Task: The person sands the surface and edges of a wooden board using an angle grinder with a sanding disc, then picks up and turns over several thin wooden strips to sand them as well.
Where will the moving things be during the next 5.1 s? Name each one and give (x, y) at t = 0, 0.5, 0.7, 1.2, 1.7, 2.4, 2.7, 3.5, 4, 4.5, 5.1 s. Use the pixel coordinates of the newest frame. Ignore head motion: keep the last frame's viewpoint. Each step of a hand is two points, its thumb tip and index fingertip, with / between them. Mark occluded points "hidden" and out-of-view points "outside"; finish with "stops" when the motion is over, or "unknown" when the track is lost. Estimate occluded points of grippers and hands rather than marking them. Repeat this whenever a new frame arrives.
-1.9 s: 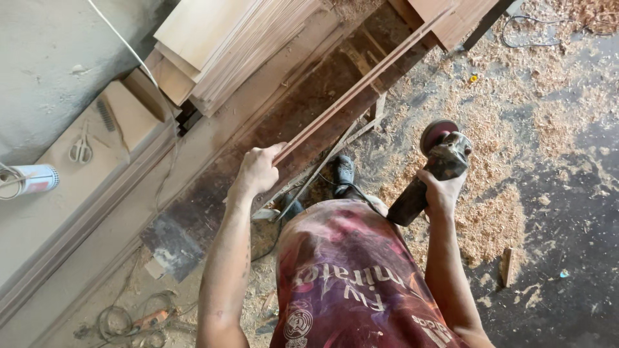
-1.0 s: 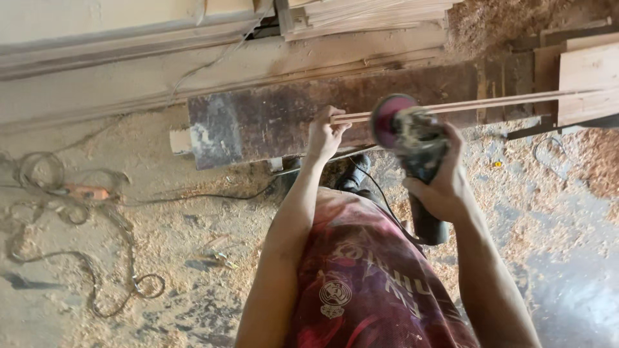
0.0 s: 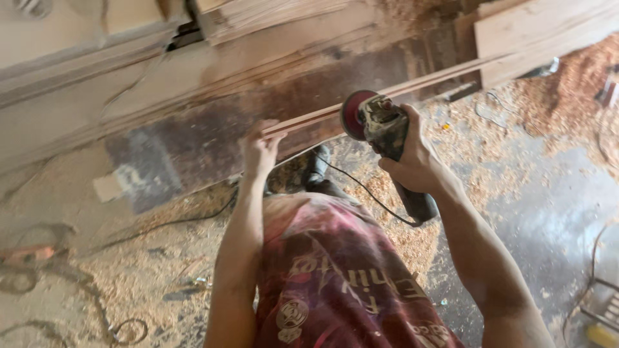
angle grinder with red sanding disc: (390, 143) (489, 136) (511, 136) (576, 134) (583, 151) (528, 204) (529, 202) (523, 212) (543, 190) (454, 140) (397, 149)
light wooden board: (382, 96) (404, 108) (405, 116) (408, 122) (452, 124) (396, 110) (409, 110) (464, 116) (496, 101) (448, 83) (446, 78)
left hand: (284, 130)/(276, 123) (295, 135)/(292, 127) (298, 143)/(295, 135) (314, 149)/(306, 141) (374, 156)/(344, 148) (361, 107)/(346, 91) (379, 161)/(389, 115) (410, 137)/(421, 127) (386, 136)/(391, 125) (332, 134)/(326, 124) (331, 131)/(334, 126)
right hand: (386, 162)/(407, 105) (479, 153)/(519, 104) (500, 150)/(546, 105) (564, 140)/(612, 109) (575, 155)/(618, 139) (527, 206)/(556, 198) (529, 204)/(558, 196) (524, 212)/(548, 209) (535, 196)/(580, 176) (449, 163)/(472, 100) (401, 171)/(404, 108)

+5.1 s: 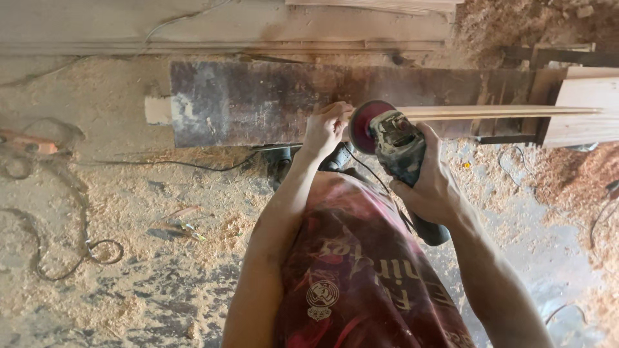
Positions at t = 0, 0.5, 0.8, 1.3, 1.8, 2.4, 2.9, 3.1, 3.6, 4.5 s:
angle grinder with red sanding disc: (400, 159) (445, 172) (496, 191) (554, 210) (590, 218) (607, 212) (570, 233) (551, 247) (518, 269) (563, 231)
light wooden board: (469, 112) (459, 124) (467, 138) (465, 150) (473, 156) (475, 152) (558, 166) (544, 160) (490, 158) (428, 143)
left hand: (342, 118)/(347, 114) (329, 129)/(327, 131) (334, 136)/(339, 125) (329, 141)/(332, 134) (336, 143)/(340, 137) (341, 140)/(334, 134) (451, 156)/(452, 143) (433, 149)/(436, 142) (402, 176)/(415, 172) (386, 203)/(388, 152)
right hand: (395, 181)/(424, 123) (436, 192)/(475, 143) (484, 206)/(529, 162) (540, 220)/(590, 188) (574, 223)/outside (600, 210)/outside (566, 235)/(599, 237) (549, 247)/(571, 249) (518, 267)/(535, 277) (601, 250)/(554, 215)

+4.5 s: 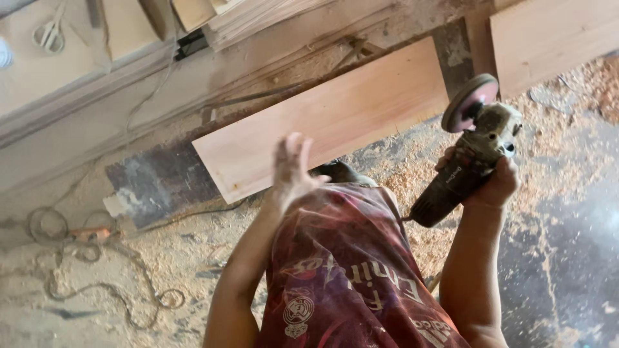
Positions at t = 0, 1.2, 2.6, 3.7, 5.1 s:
angle grinder with red sanding disc: (474, 153) (279, 145) (412, 106) (328, 119) (267, 142)
left hand: (327, 181)/(309, 138) (320, 168)/(288, 156) (437, 147)/(403, 122) (352, 159)/(323, 136) (299, 172)/(271, 156)
right hand: (509, 160)/(467, 138) (263, 145)/(270, 140) (406, 96)/(404, 100) (318, 110)/(320, 114) (253, 138)/(258, 139)

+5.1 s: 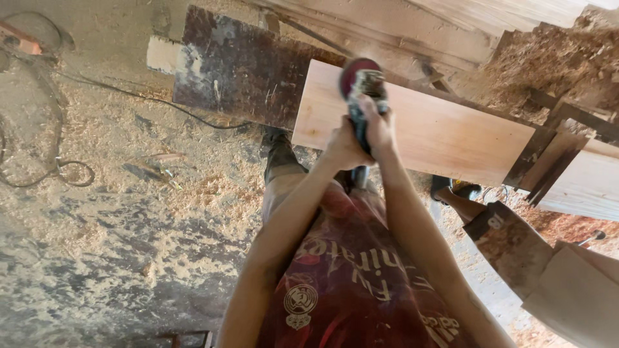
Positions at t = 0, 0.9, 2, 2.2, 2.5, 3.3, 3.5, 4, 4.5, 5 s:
angle grinder with red sanding disc: (367, 109) (447, 149) (428, 146) (417, 140) (381, 126) (388, 143) (398, 149) (446, 162) (439, 152) (332, 116)
left hand: (375, 161)/(350, 121) (441, 197)/(426, 154) (418, 195)/(415, 151) (412, 188)/(395, 147) (382, 178)/(362, 137) (397, 193)/(373, 152) (403, 200)/(382, 158) (439, 209)/(424, 167) (423, 198)/(420, 162) (348, 167)/(320, 127)
right hand: (363, 97)/(359, 98) (455, 140)/(446, 137) (434, 140)/(427, 137) (421, 132)/(414, 131) (380, 118)/(375, 120) (385, 140)/(381, 135) (398, 145)/(396, 141) (451, 156)/(443, 154) (451, 148)/(442, 143) (323, 111)/(325, 106)

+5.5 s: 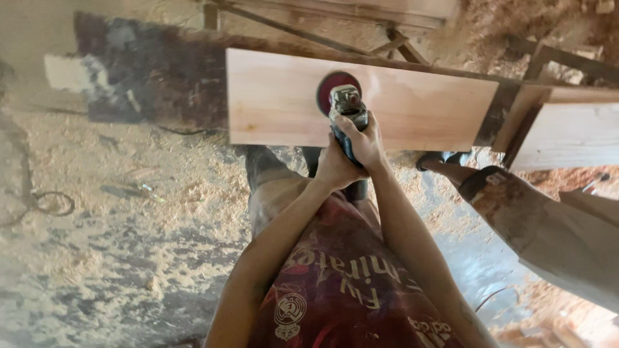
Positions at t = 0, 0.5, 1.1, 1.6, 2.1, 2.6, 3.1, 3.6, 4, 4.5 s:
angle grinder with red sanding disc: (346, 122) (421, 135) (454, 138) (420, 132) (411, 128) (336, 109) (264, 111) (310, 133) (358, 138) (384, 140)
left hand: (373, 172)/(340, 133) (424, 184)/(403, 141) (443, 188)/(432, 140) (423, 183)/(409, 138) (404, 180)/(387, 138) (346, 164)/(319, 124) (301, 159)/(260, 119) (341, 182)/(305, 140) (373, 189)/(344, 147) (380, 187)/(362, 145)
right hand: (340, 118)/(346, 113) (425, 129)/(422, 124) (466, 131)/(456, 128) (423, 130)/(422, 124) (414, 121)/(410, 116) (334, 102)/(333, 97) (256, 114)/(262, 100) (306, 133)/(311, 122) (360, 136)/(359, 124) (392, 133)/(385, 125)

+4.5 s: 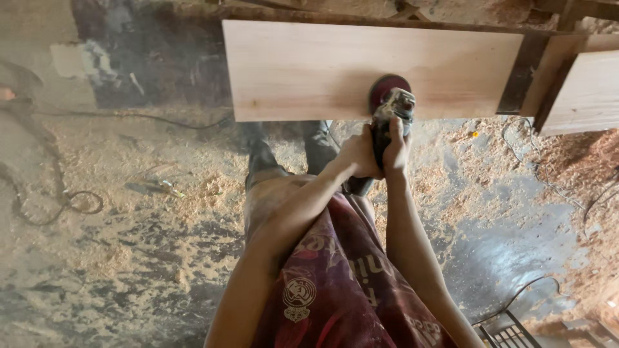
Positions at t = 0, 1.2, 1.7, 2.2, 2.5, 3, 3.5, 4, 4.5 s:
angle grinder with red sanding disc: (389, 127) (290, 118) (324, 125) (344, 128) (275, 111) (280, 121) (262, 120) (331, 133) (329, 127)
left hand: (383, 175)/(366, 132) (316, 170)/(288, 127) (340, 176)/(315, 131) (337, 175)/(324, 130) (291, 159)/(268, 117) (290, 171)/(269, 123) (291, 171)/(267, 128) (337, 180)/(318, 139) (323, 178)/(310, 134)
right hand: (396, 119)/(391, 112) (283, 126)/(292, 106) (321, 125)/(329, 112) (350, 123)/(351, 113) (270, 116)/(282, 101) (278, 119)/(287, 109) (257, 122)/(274, 105) (333, 128)/(336, 119) (334, 123)/(336, 117)

